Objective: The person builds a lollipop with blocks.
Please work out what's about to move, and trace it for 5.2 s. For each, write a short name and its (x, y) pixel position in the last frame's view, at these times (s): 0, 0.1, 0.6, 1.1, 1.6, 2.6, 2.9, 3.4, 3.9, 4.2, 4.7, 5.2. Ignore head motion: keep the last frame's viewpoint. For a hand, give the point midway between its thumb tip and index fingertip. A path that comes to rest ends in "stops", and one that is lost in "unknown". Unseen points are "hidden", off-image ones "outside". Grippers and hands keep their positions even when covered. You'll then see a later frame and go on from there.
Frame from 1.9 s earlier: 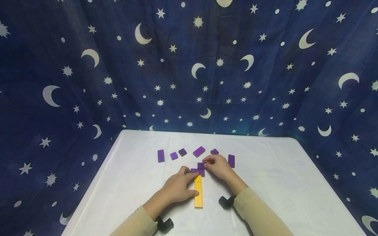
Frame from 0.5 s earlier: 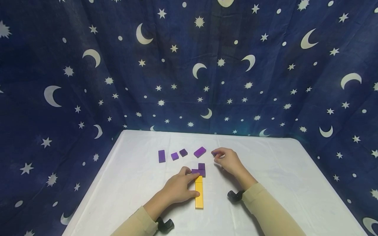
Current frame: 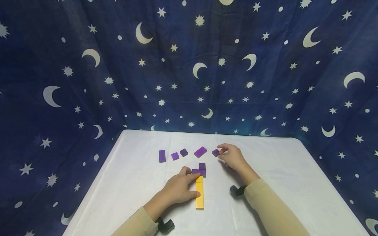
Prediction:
small purple square block: (216, 153) (216, 153) (216, 153) (215, 154) (213, 154) (210, 155) (208, 156) (205, 158) (204, 159) stops
right hand: (220, 152) (220, 151) (221, 151) (218, 154) (216, 155) (213, 155) (211, 157) (208, 158) (207, 160) stops

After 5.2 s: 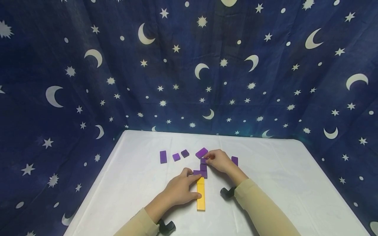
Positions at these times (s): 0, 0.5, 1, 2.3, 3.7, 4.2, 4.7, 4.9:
right hand: (206, 161) (206, 161) (206, 162) (210, 160) (235, 161) (239, 164) stops

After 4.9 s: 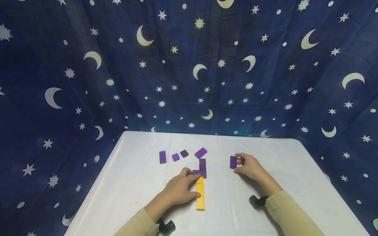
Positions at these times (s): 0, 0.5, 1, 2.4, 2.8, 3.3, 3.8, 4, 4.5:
purple rectangular block: (233, 162) (233, 162) (230, 163) (213, 165) (210, 165) stops
right hand: (237, 164) (235, 164) (232, 165) (215, 167) (213, 167) stops

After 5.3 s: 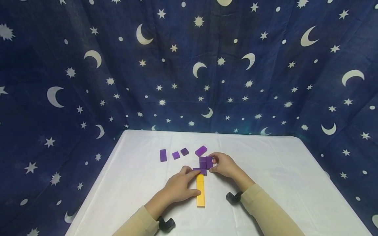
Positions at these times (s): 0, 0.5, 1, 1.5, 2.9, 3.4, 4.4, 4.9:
left hand: (202, 182) (202, 182) (200, 178) (198, 176) (185, 155) stops

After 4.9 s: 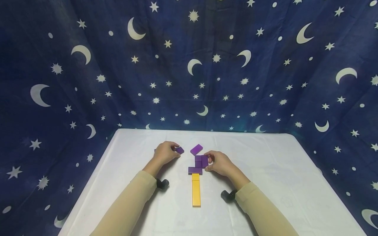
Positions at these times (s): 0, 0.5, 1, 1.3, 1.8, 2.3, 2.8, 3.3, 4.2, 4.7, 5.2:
small dark purple square block: (180, 150) (180, 150) (180, 151) (179, 151) (181, 151) (185, 154) (187, 157) (189, 160) stops
left hand: (180, 152) (179, 152) (179, 152) (179, 152) (181, 153) (184, 156) (187, 159) (189, 161) stops

